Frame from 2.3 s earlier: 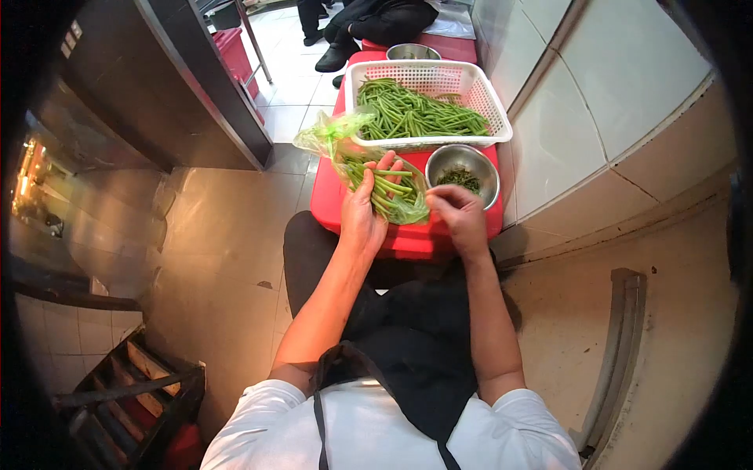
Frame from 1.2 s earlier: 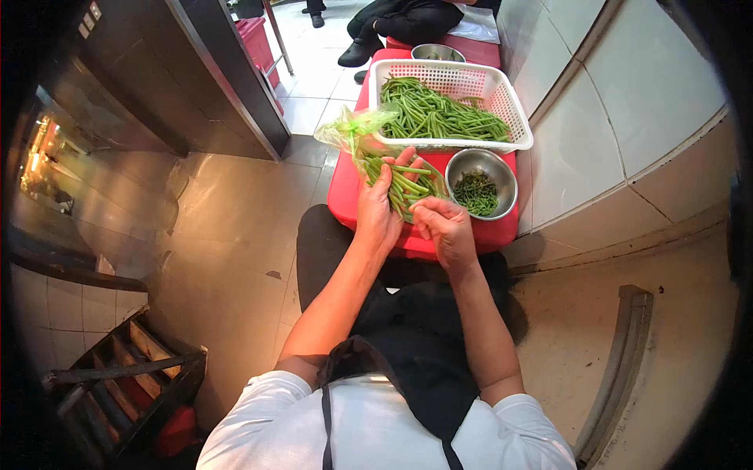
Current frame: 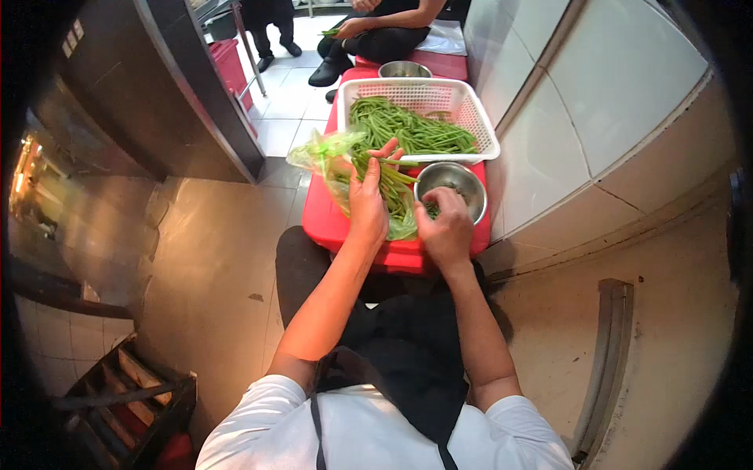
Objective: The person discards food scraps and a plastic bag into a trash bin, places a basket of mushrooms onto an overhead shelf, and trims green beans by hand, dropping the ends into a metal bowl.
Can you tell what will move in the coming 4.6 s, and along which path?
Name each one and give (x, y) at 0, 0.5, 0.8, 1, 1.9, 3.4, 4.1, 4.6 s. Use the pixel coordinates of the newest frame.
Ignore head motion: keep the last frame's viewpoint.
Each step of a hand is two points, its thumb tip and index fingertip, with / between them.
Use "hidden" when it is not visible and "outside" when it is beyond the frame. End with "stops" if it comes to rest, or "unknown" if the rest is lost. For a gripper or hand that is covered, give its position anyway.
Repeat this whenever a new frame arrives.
bunch of green beans: (384, 175) (413, 163) (410, 171) (399, 185) (370, 209) hidden hidden hidden
light green plastic bag: (347, 179) (347, 179) (347, 179) (347, 179) (347, 179) (347, 179) (357, 199) (353, 195)
left hand: (372, 157)/(382, 151) (400, 146)/(410, 142) (402, 155)/(409, 151) (393, 168)/(401, 165) (361, 190)/(369, 184) (385, 190)/(391, 176) (355, 249)/(363, 241) (360, 247)/(362, 239)
right hand: (423, 204)/(431, 205) (439, 195)/(438, 192) (423, 199)/(416, 199) (416, 210)/(408, 209) (469, 200)/(470, 198) (474, 198)/(473, 192) (385, 206)/(389, 201) (386, 200)/(388, 194)

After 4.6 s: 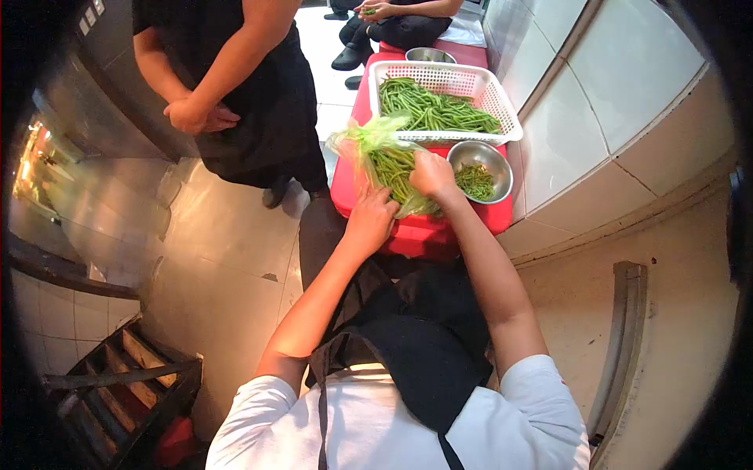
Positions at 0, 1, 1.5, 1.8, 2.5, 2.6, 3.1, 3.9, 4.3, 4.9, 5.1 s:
light green plastic bag: (386, 164) (410, 133) stops
bunch of green beans: hidden (409, 163) (408, 164) (404, 163) (401, 168) (400, 167) (399, 167) (397, 167) (396, 164) (404, 152) (397, 147)
left hand: (392, 215)/(394, 207) (413, 170)/(406, 153) (410, 168)/(409, 160) (402, 149)/(409, 150) (398, 160)/(400, 153) (400, 164)/(402, 154) (407, 163)/(404, 159) (395, 153)/(400, 150) (395, 150)/(400, 146) (411, 147)/(412, 143) (402, 133)/(408, 131)
right hand: (417, 171)/(418, 166) (407, 169)/(400, 157) (411, 171)/(405, 163) (410, 173)/(404, 167) (417, 170)/(413, 159) (415, 168)/(412, 159) (410, 163)/(411, 153) (417, 174)/(418, 163) (413, 174)/(416, 167) (429, 149)/(431, 142) (425, 155)/(427, 150)

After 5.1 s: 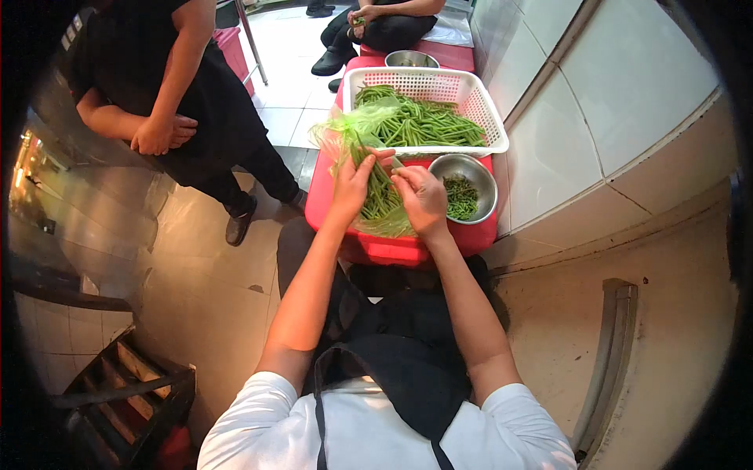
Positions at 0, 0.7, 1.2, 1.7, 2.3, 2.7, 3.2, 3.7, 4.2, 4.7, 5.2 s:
bunch of green beans: (367, 170) (363, 155) (365, 165) (365, 179) (361, 188) (377, 287) (379, 306) (377, 301) (400, 277) (395, 250) (383, 245)
left hand: (372, 155)/(380, 152) (364, 139)/(372, 137) (370, 155)/(375, 150) (362, 160)/(368, 161) (350, 161)/(362, 160) (376, 262)/(392, 262) (391, 301)/(401, 289) (390, 295)/(395, 292) (413, 261)/(417, 259) (401, 228)/(411, 222) (389, 220)/(395, 211)
right hand: (398, 178)/(400, 172) (408, 173)/(411, 166) (378, 156)/(382, 149) (394, 192)/(391, 183) (407, 179)/(404, 179) (397, 266)/(402, 254) (395, 274)/(384, 263) (409, 294)/(404, 284) (428, 260)/(428, 259) (472, 184)/(472, 178) (402, 257)/(410, 251)

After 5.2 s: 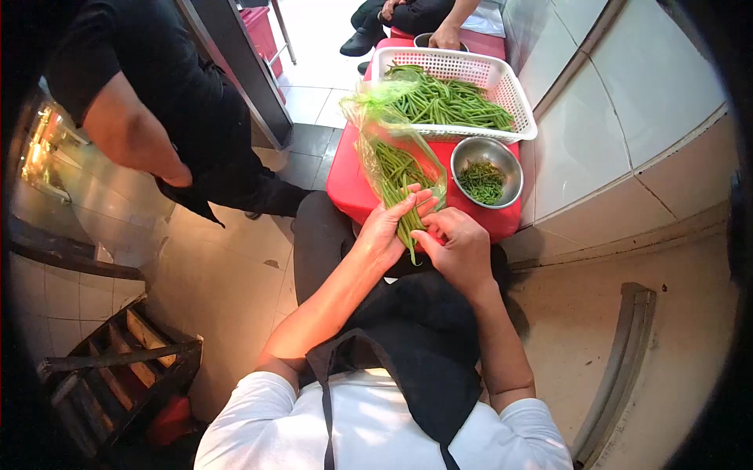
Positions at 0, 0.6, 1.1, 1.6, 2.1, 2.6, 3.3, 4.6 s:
bunch of green beans: (404, 219) (409, 216) (410, 222) (407, 219) (411, 219) (404, 217) (407, 239) (383, 218)
left hand: (412, 193)/(418, 186) (409, 191)/(416, 183) (408, 192)/(416, 185) (408, 191)/(412, 182) (413, 191)/(421, 185) (406, 189)/(414, 182) (421, 219)/(430, 214) (381, 187)/(393, 180)
right hand: (422, 232)/(431, 226) (435, 215)/(438, 212) (441, 216)/(443, 206) (435, 216)/(433, 206) (445, 210)/(440, 206) (487, 173)/(487, 167) (428, 200)/(429, 202) (399, 207)/(400, 205)

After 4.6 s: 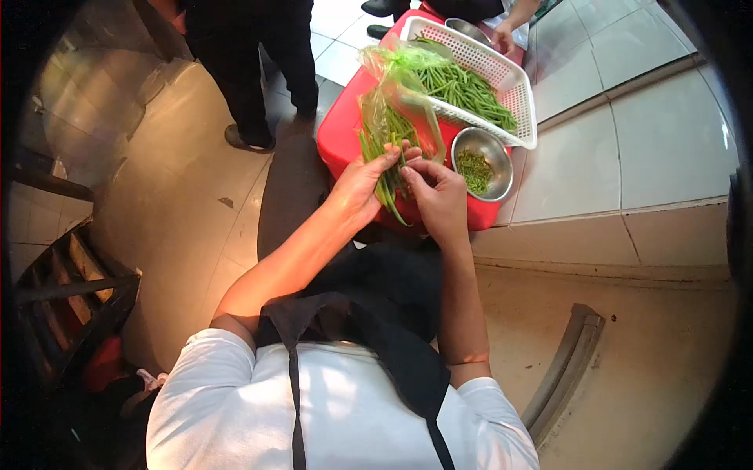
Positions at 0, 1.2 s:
right hand: (407, 172)/(406, 171) (384, 195)/(379, 198)

